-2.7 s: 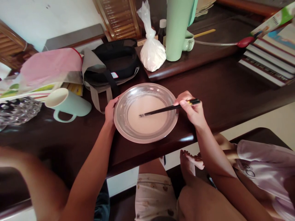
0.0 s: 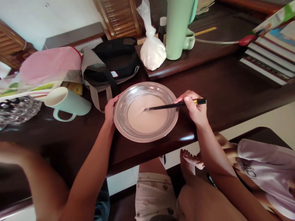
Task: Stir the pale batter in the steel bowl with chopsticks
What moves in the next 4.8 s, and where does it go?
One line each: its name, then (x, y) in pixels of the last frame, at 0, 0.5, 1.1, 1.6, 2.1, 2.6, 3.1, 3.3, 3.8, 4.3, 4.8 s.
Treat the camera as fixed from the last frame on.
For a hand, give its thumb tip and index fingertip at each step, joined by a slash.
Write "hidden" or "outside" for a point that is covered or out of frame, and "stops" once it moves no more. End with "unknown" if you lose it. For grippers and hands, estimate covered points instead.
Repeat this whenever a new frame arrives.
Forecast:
pair of black chopsticks: (176, 105) (179, 103) (186, 106) (183, 110) (178, 112) (173, 110) (173, 107) (186, 105) (181, 110) (172, 111) (175, 105)
right hand: (187, 97)/(179, 103) (190, 95)/(182, 100) (197, 93)/(186, 101) (193, 95)/(184, 103) (188, 98)/(180, 104) (183, 100)/(177, 107) (181, 100)/(175, 107) (196, 92)/(186, 101) (191, 95)/(183, 104) (181, 100)/(176, 108) (183, 98)/(177, 105)

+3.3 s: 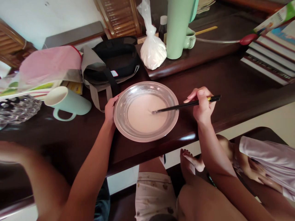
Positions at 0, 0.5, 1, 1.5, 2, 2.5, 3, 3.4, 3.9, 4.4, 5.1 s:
pair of black chopsticks: (186, 105) (182, 109) (172, 110) (175, 105) (184, 103) (184, 107) (176, 111) (179, 109) (173, 108) (178, 103) (174, 107)
right hand: (196, 92)/(186, 100) (191, 94)/(183, 104) (181, 99)/(176, 107) (184, 97)/(177, 104) (192, 92)/(183, 102) (194, 93)/(185, 103) (186, 98)/(179, 106) (188, 96)/(181, 105) (183, 98)/(177, 106) (187, 96)/(180, 104) (184, 98)/(178, 106)

